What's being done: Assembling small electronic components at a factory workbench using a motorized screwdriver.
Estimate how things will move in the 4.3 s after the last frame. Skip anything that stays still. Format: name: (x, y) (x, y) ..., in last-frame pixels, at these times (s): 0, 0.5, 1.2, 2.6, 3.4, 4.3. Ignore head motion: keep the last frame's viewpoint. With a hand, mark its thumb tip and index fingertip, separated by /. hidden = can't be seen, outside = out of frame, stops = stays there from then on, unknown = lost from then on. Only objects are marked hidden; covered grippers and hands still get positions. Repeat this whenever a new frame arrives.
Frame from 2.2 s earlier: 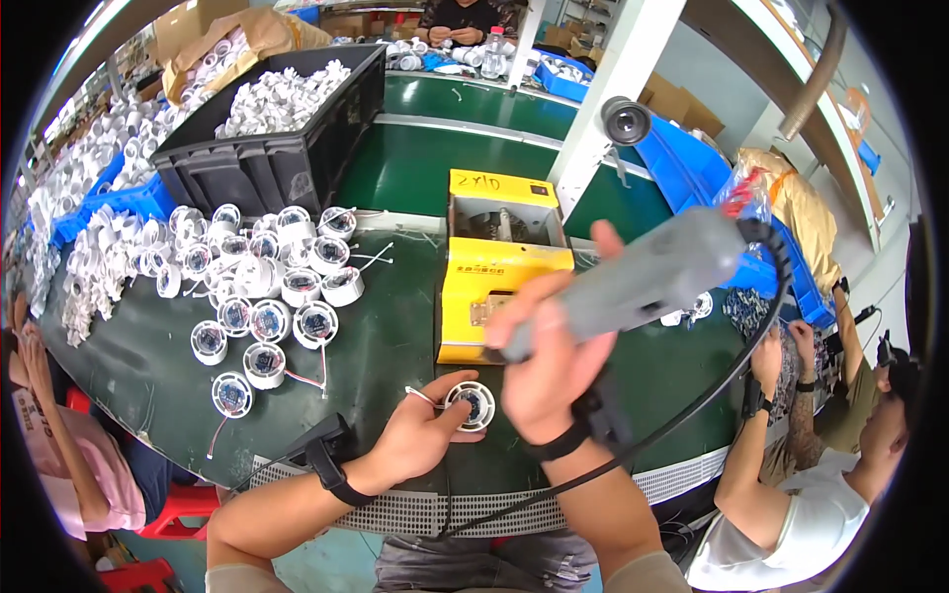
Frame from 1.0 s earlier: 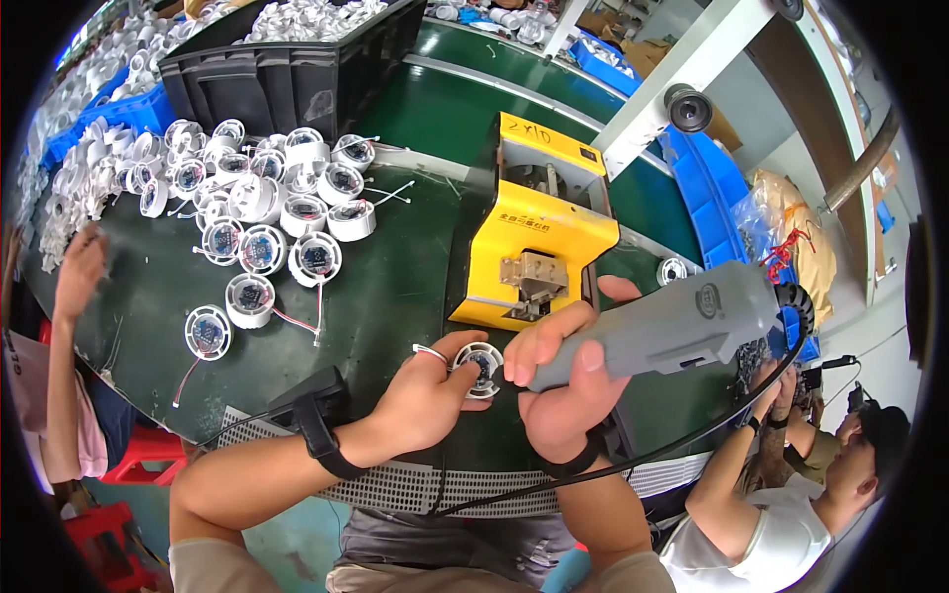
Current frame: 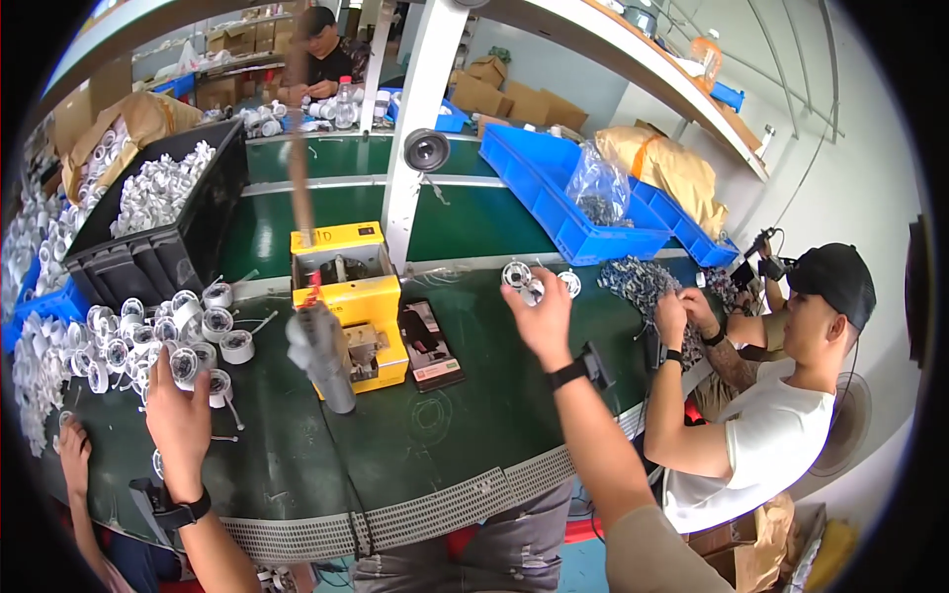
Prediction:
round white housing with wires: (529, 291) (510, 274) (465, 300) (378, 445) (367, 428) (381, 443)
left hand: (193, 376)/(161, 343) (307, 465)/(284, 466) (373, 460)/(379, 452) (364, 426)/(386, 411) (355, 436)/(354, 422) (377, 444)/(385, 394)
right hand: (505, 294)/(532, 274) (493, 280)/(515, 281) (465, 324)/(476, 319) (403, 463)/(405, 460) (403, 439)/(393, 427) (389, 447)/(393, 425)

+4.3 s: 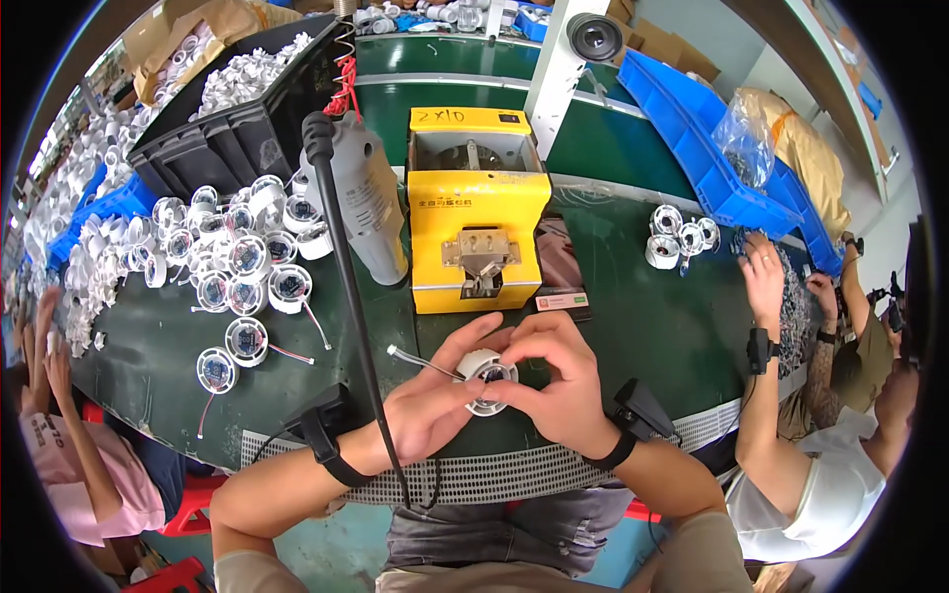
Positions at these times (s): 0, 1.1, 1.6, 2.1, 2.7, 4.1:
grey electric screwdriver: (363, 196) (615, 171) (599, 159) (584, 252) (569, 275) (359, 211)
round white housing with wires: (483, 382) (472, 357) (474, 359) (474, 355) (476, 356) hidden
left hand: (480, 385)/(501, 321) (464, 352)/(472, 330) (467, 353)/(472, 331) (466, 348)/(476, 330) (465, 348)/(476, 332) (469, 399)/(486, 360)
right hand: (491, 387)/(504, 363) (598, 156)/(592, 129) (547, 158)/(543, 157) (535, 269)/(534, 227) (516, 290)/(525, 246) (497, 413)/(526, 392)

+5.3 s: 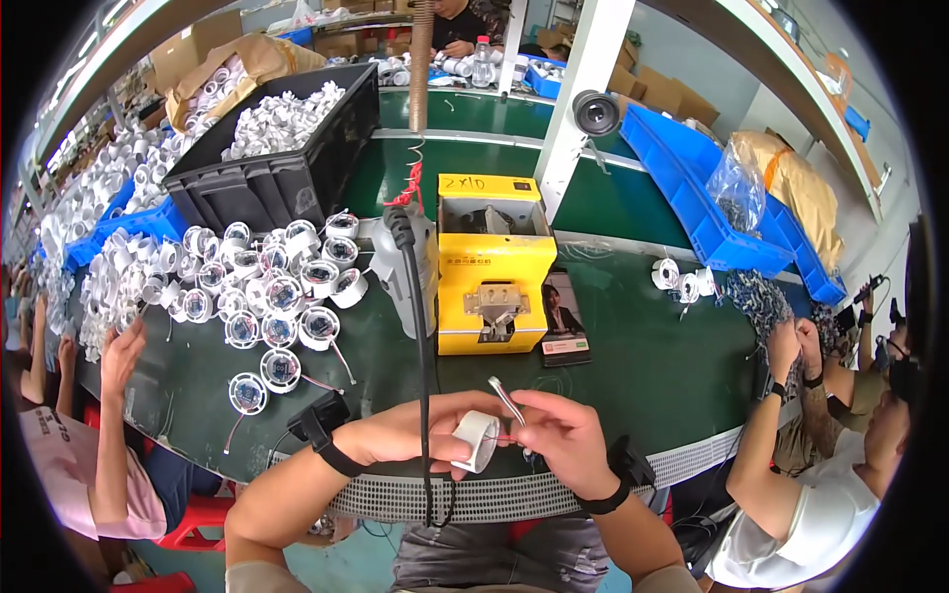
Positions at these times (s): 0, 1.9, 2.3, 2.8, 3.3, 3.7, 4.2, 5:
grey electric screwdriver: (403, 270) (403, 270) (403, 270) (403, 270) (575, 248) (592, 234) (586, 236) (577, 327)
round white housing with wires: (474, 442) (476, 418) (484, 415) (471, 411) (461, 402) (461, 403) (458, 398) (456, 395)
left hand: (476, 431)/(511, 415) (477, 401)/(498, 363) (495, 427)/(486, 345) (483, 412)/(500, 372) (472, 404)/(485, 382) (472, 409)/(486, 385) (469, 402)/(489, 376) (473, 387)/(485, 375)
right hand: (521, 433)/(508, 422) (493, 422)/(498, 402) (493, 426)/(498, 392) (500, 371)/(503, 351) (522, 272)/(554, 205) (555, 234)/(564, 204) (537, 240)/(543, 214) (511, 359)/(518, 295)

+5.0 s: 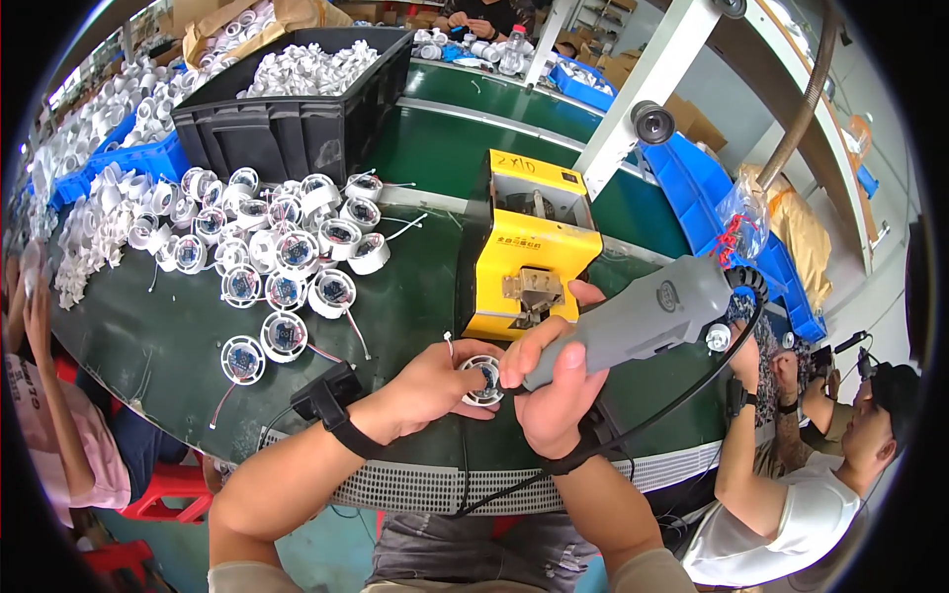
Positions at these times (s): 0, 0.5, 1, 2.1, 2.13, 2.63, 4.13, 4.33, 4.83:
grey electric screwdriver: (635, 322) (615, 326) (458, 228) (458, 228) (458, 228) (458, 228) (458, 228) (533, 238) (657, 244)
round white housing with wires: (482, 380) (483, 378) (335, 264) (342, 267) stops
round white housing with wires: hidden hidden (716, 303) (507, 386) (504, 390) (501, 401) (482, 406) (473, 389) (478, 377)
left hand: (495, 373)/(504, 362) (498, 369)/(501, 358) (327, 272)/(305, 214) (499, 408)/(518, 364) (500, 394)/(518, 363) (491, 368)/(509, 367) (489, 379)/(500, 358) (479, 368)/(487, 352) (480, 369)/(485, 353)
right hand: (572, 345)/(570, 283) (535, 359)/(543, 308) (696, 313)/(718, 303) (535, 387)/(519, 396) (534, 389)/(520, 400) (506, 403)/(511, 401) (450, 319)/(502, 254) (470, 279)/(516, 224) (607, 242)/(616, 219)

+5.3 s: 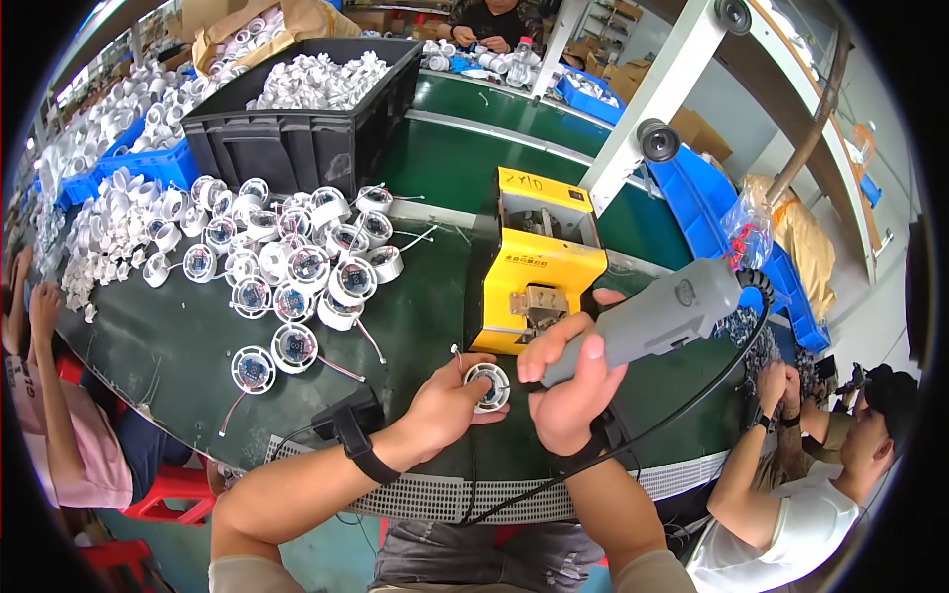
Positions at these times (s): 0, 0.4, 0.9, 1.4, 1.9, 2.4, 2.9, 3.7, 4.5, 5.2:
grey electric screwdriver: (645, 322) (615, 329) (552, 341) (505, 256) stops
round white housing with wires: (485, 387) (482, 386) (434, 363) (376, 295) (320, 222) stops
round white housing with wires: hidden hidden hidden hidden hidden (649, 349) (639, 370) (492, 397) (487, 408) (490, 406)
round white housing with wires: hidden hidden (720, 304) (680, 293) (631, 384) stops
round white housing with wires: hidden hidden (752, 315) (711, 302) (673, 393) stops
left hand: (488, 378)/(495, 364) (488, 379)/(495, 365) (425, 357)/(433, 326) (404, 343)/(380, 345) (434, 419)/(394, 413) (472, 459)/(447, 451) (504, 448)/(502, 442) (508, 398)/(505, 377) (497, 390)/(502, 391) (503, 386)/(511, 386)
right hand: (596, 332)/(596, 288) (556, 347)/(563, 301) (593, 363)/(567, 297) (659, 290)/(674, 285) (691, 312)/(708, 306) (649, 351)/(653, 331) (634, 390)/(646, 351) (596, 347)/(604, 317) (582, 349)/(584, 327) (534, 402)/(515, 399)

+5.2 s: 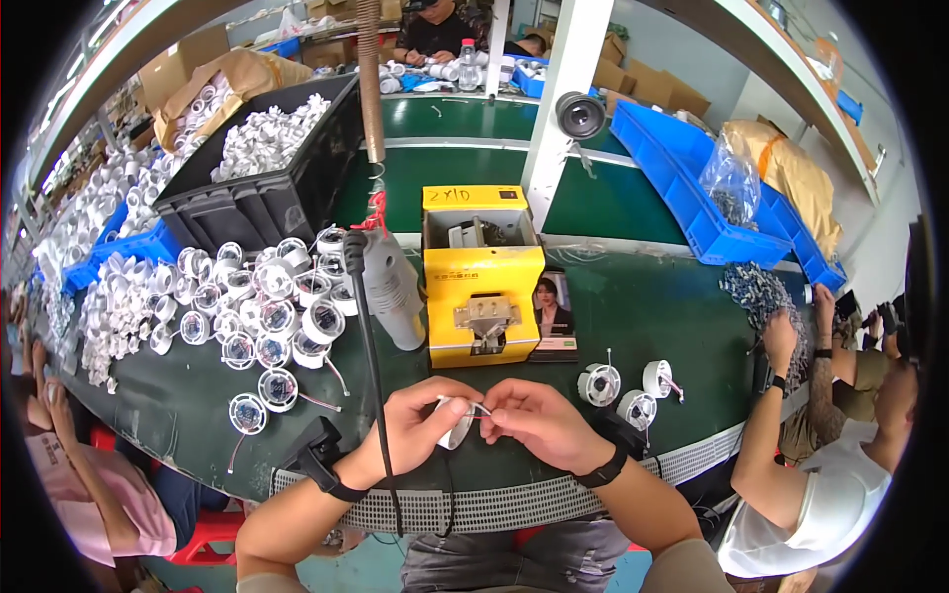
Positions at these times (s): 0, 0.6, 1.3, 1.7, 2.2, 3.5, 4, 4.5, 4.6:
round white housing with wires: (454, 421) (448, 413) (460, 403) (470, 412) (470, 432) (446, 400) (454, 411) stops
left hand: (460, 401)/(475, 399) (436, 367)/(475, 392) (450, 392)/(469, 358) (463, 405)/(483, 364) (473, 437)/(484, 403) (444, 400)/(455, 370) (454, 412)/(467, 385) stops
right hand: (498, 411)/(481, 411) (482, 415)/(489, 418) (489, 415)/(481, 397) (485, 417)/(489, 399) (572, 281)/(575, 273) (556, 345)/(569, 322) (544, 349)/(561, 310) (552, 339)/(568, 305) (550, 344)/(564, 314)

